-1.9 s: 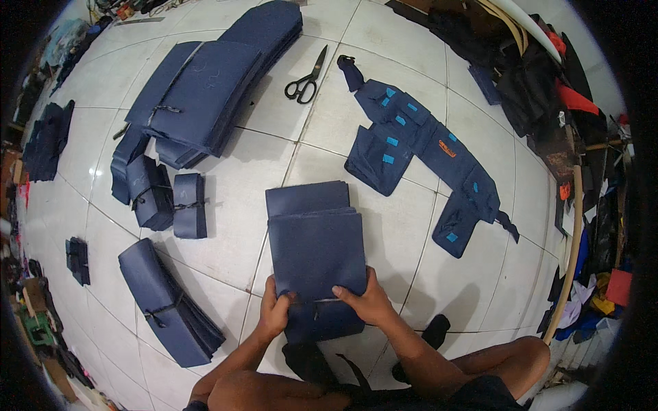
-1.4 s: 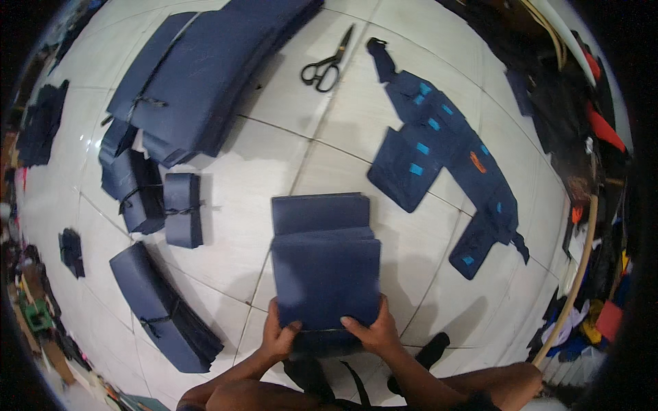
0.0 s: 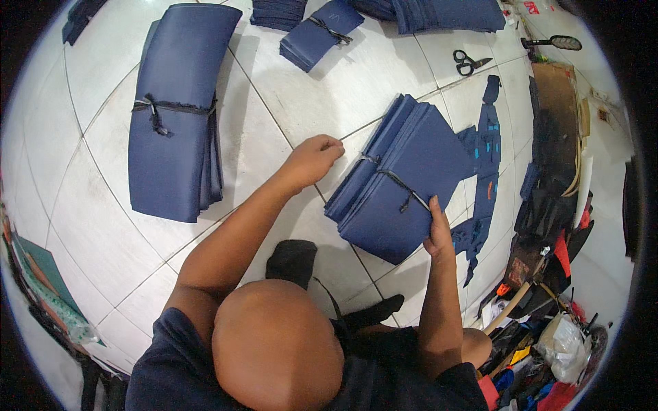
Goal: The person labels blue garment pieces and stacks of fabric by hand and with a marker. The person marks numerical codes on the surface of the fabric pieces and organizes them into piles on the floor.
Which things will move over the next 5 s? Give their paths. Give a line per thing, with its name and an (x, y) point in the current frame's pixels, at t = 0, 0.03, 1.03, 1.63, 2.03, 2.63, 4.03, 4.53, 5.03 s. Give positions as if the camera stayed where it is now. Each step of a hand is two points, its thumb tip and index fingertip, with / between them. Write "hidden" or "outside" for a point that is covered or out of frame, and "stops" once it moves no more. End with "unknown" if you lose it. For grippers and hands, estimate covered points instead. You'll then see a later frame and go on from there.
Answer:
wide tied navy fabric bundle (marked 6): (403, 185) (404, 185) (405, 187) (382, 173) (295, 130) (294, 113) (371, 151) (358, 148) (357, 148)
wide tied navy fabric bundle (marked 4): (364, 162) (364, 162) (364, 162) (364, 162) (364, 162) (366, 162) (405, 235) (427, 246) (427, 246)
thin marking pen: hidden hidden hidden hidden hidden hidden (432, 260) (436, 241) (432, 228)
left hand: (342, 150)/(339, 148) (342, 152)/(339, 150) (369, 177)/(357, 159) (340, 160)/(336, 160) (266, 152)/(223, 121) (268, 136)/(227, 97) (359, 145)/(344, 124) (345, 144)/(325, 122) (342, 145)/(327, 124)
right hand: (433, 197)/(423, 193) (436, 197)/(423, 192) (432, 207)/(425, 207) (416, 187)/(409, 177) (411, 181)/(416, 186) (394, 190)/(388, 190) (423, 254)/(426, 255) (444, 250)/(434, 236) (433, 232)/(431, 227)

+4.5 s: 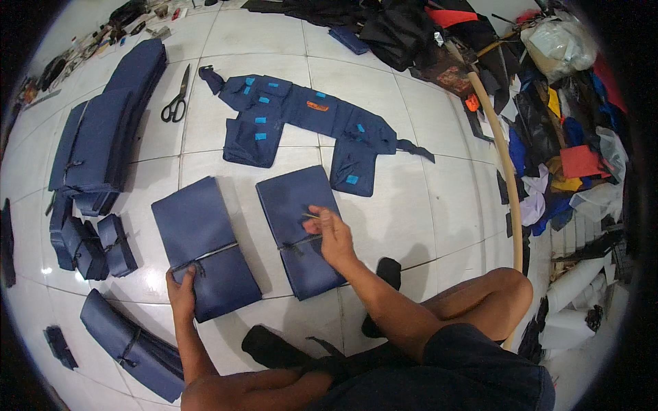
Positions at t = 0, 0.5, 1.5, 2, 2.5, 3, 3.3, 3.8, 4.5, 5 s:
thin marking pen: (313, 216) (301, 212) (324, 202) (313, 207) (356, 179) (322, 199) (313, 205) (309, 210) (313, 206) (310, 202)
right hand: (323, 212)/(311, 213) (303, 214)/(302, 211) (319, 202)/(317, 201) (315, 211)/(310, 207) (349, 179)/(347, 180) (315, 200)/(317, 199) (308, 206)/(310, 202) (303, 210)/(306, 206) (303, 209)/(306, 206) (301, 205)/(303, 202)

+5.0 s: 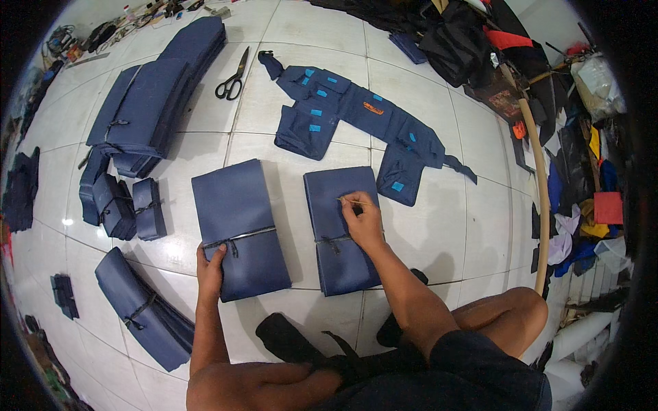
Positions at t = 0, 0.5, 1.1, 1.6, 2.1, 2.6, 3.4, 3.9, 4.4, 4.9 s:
thin marking pen: (354, 201) (350, 202) (350, 202) (359, 204) (356, 230) (356, 230) (359, 230) (372, 216) (260, 238) (240, 224)
right hand: (345, 202)/(347, 199) (344, 203)/(345, 201) (342, 202)/(343, 200) (351, 207)/(353, 205) (347, 227)/(350, 225) (345, 231)/(350, 229) (349, 231)/(353, 229) (356, 215)/(360, 215) (251, 241)/(251, 236) (231, 227)/(231, 222)

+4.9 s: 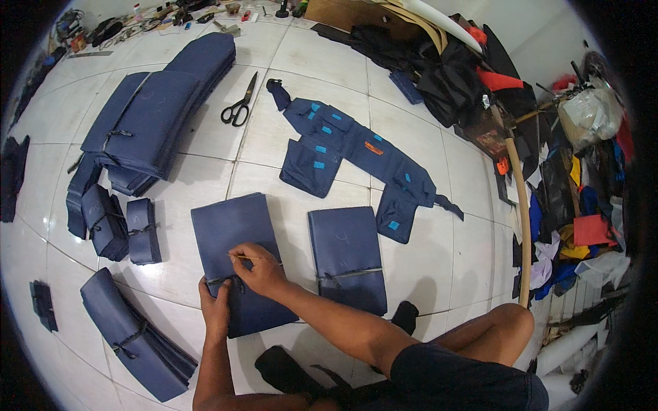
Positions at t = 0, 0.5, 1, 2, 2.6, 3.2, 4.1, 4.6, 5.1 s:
wide tied navy fabric bundle (marked 6): (243, 264) (247, 265) (248, 266) (247, 266) (246, 265) (240, 265) (244, 265) (221, 270) (216, 260)
wide tied navy fabric bundle (marked 4): (347, 264) (347, 264) (347, 264) (347, 264) (347, 264) (347, 264) (347, 264) (331, 270) (275, 223)
thin marking pen: (244, 257) (241, 239) (237, 248) (259, 258) (277, 255) hidden hidden hidden hidden
left hand: (226, 281)/(212, 274) (224, 278)/(214, 274) (226, 279)/(214, 276) (224, 277)/(214, 274) (222, 278)/(214, 274) (226, 286)/(210, 278) (226, 287)/(217, 287) (204, 295)/(199, 294) (202, 286)/(196, 289)
right hand: (235, 259)/(234, 254) (230, 244)/(233, 239) (229, 251)/(230, 245) (251, 263)/(252, 257) (266, 258)/(268, 257) (287, 290)/(290, 277) (386, 249)/(390, 258) (346, 277)/(356, 269) (293, 217)/(301, 210)

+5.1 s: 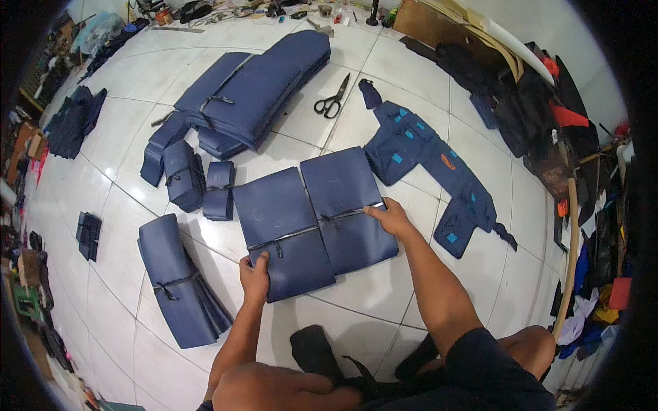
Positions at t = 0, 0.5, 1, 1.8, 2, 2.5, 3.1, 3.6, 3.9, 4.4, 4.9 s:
thin marking pen: hidden hidden hidden hidden hidden hidden (467, 211) (460, 206) (471, 211) (356, 228) (165, 245)
left hand: (265, 253)/(256, 256) (260, 249)/(255, 253) (298, 299)/(279, 270) (275, 291)/(259, 274) (209, 281)/(187, 275) (172, 299)/(168, 300) (158, 298)/(155, 301) (159, 301)/(157, 300) (159, 299)/(159, 299) (170, 301)/(160, 306) (184, 300)/(171, 306)
right hand: (366, 210)/(373, 206) (405, 211)/(409, 190) (441, 208)/(441, 189) (449, 186)/(447, 176) (450, 188)/(447, 178) (388, 289)/(382, 286) (461, 221)/(466, 211) (454, 217)/(458, 211) (466, 221)/(469, 215) (343, 166)/(336, 168) (160, 253)/(164, 251)

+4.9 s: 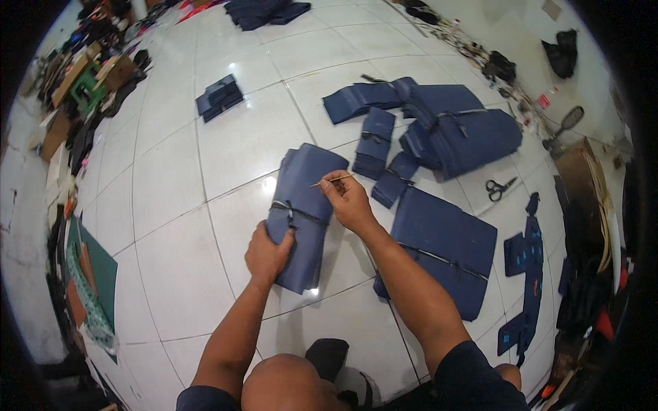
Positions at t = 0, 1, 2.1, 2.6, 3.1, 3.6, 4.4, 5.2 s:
long narrow tied navy fabric bundle: (304, 215) (306, 217) (308, 217) (308, 217) (304, 214) (294, 213) (331, 214) (305, 203)
thin marking pen: (333, 180) (312, 169) (335, 195) (351, 192) (333, 281) hidden hidden (293, 133)
left hand: (291, 233)/(265, 225) (294, 235)/(266, 226) (293, 234)/(266, 226) (294, 233)/(267, 225) (292, 231)/(267, 223) (276, 226)/(277, 232) (278, 223)/(286, 234) (207, 201)/(188, 207)
right hand: (324, 183)/(324, 183) (308, 174)/(310, 170) (324, 200)/(327, 197) (340, 192)/(343, 189) (332, 278)/(326, 279) (303, 268)/(310, 261) (351, 254)/(374, 239) (276, 137)/(284, 134)

